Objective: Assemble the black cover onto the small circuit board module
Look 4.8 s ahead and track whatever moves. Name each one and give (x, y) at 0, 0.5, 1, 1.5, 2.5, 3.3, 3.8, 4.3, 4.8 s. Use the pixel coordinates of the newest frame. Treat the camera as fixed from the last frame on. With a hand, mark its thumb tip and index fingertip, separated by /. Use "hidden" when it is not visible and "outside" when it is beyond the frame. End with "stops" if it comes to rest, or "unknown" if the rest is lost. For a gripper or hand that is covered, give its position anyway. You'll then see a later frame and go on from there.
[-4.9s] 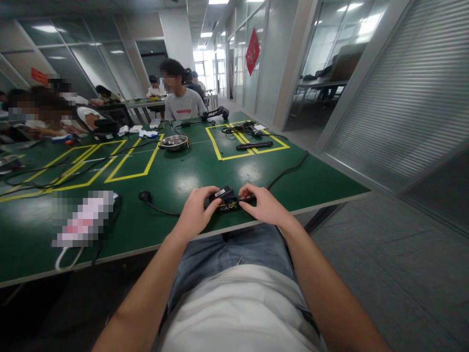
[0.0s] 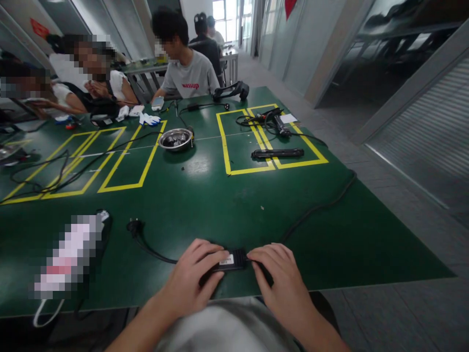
black plastic cover with white label: (227, 259) (220, 240) (220, 240) (220, 240) (227, 236) (232, 250) (230, 250) (224, 232) (224, 233)
small circuit board module with power cord: (230, 267) (230, 262) (230, 260) (230, 262) (232, 256) (233, 258) (232, 257) (228, 250) (228, 252)
left hand: (220, 269)/(230, 257) (210, 261)/(217, 259) (213, 262)/(217, 261) (212, 256)/(214, 261) (223, 250)/(230, 240) (223, 259)/(234, 248) (223, 257)/(231, 248) (214, 239)/(219, 236) (213, 252)/(217, 250)
right hand: (258, 260)/(247, 262) (249, 266)/(241, 259) (245, 260)/(243, 260) (250, 253)/(246, 259) (250, 248)/(246, 249) (250, 246)/(245, 247) (249, 245)/(245, 246) (243, 247)/(240, 245) (243, 247)/(239, 245)

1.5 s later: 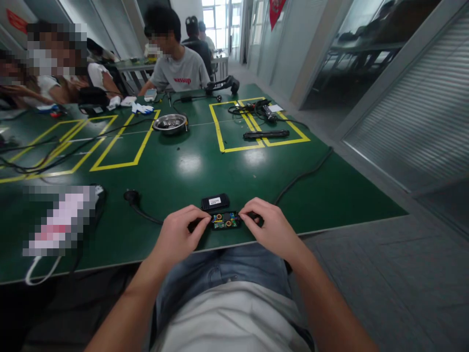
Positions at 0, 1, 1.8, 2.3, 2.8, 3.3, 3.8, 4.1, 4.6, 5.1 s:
black plastic cover with white label: (215, 201) (221, 199) (226, 209) (225, 209) (218, 197) (218, 198) (219, 197) (219, 194) (223, 209) (219, 198)
left hand: (208, 217)/(210, 223) (218, 211)/(225, 205) (218, 218)/(228, 210) (218, 217)/(226, 210) (209, 205)/(214, 204) (209, 214)/(212, 216) (207, 203)/(215, 195) (217, 199)/(220, 190) (218, 218)/(227, 210) (215, 202)/(220, 198)
right hand: (243, 213)/(239, 220) (243, 212)/(239, 213) (243, 210)/(238, 211) (242, 210)/(238, 211) (237, 212)/(234, 210) (236, 212)/(233, 211) (239, 208)/(237, 212) stops

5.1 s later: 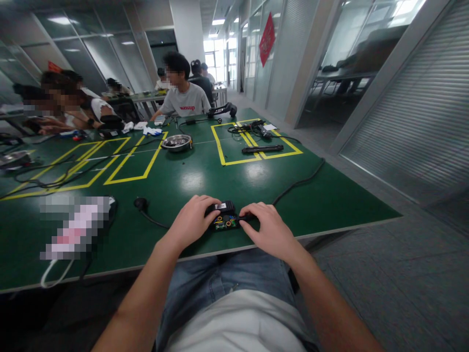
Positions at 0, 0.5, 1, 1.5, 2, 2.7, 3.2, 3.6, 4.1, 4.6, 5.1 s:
black plastic cover with white label: (221, 206) (220, 208) (220, 208) (217, 201) (225, 218) (219, 208) (219, 208) (219, 208) (226, 220) (217, 207) (217, 207)
left hand: (217, 210)/(222, 207) (213, 225)/(216, 225) (208, 221)/(214, 215) (213, 207)/(218, 202) (220, 227)/(228, 220) (208, 226)/(212, 223) (207, 226)/(207, 232) (214, 212)/(220, 208) (219, 229)/(227, 223) (210, 211)/(214, 207) (209, 223)/(213, 220)

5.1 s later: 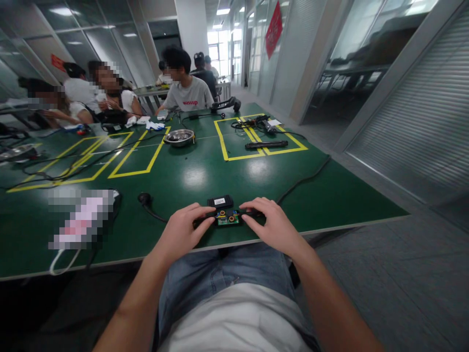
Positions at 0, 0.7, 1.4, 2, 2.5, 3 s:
black plastic cover with white label: (220, 201) (220, 200) (228, 213) (219, 204) stops
left hand: (212, 217)/(215, 214) (215, 207)/(222, 201) (220, 219)/(229, 211) (211, 222)/(214, 218) (211, 220)/(214, 221) (208, 220)/(211, 224)

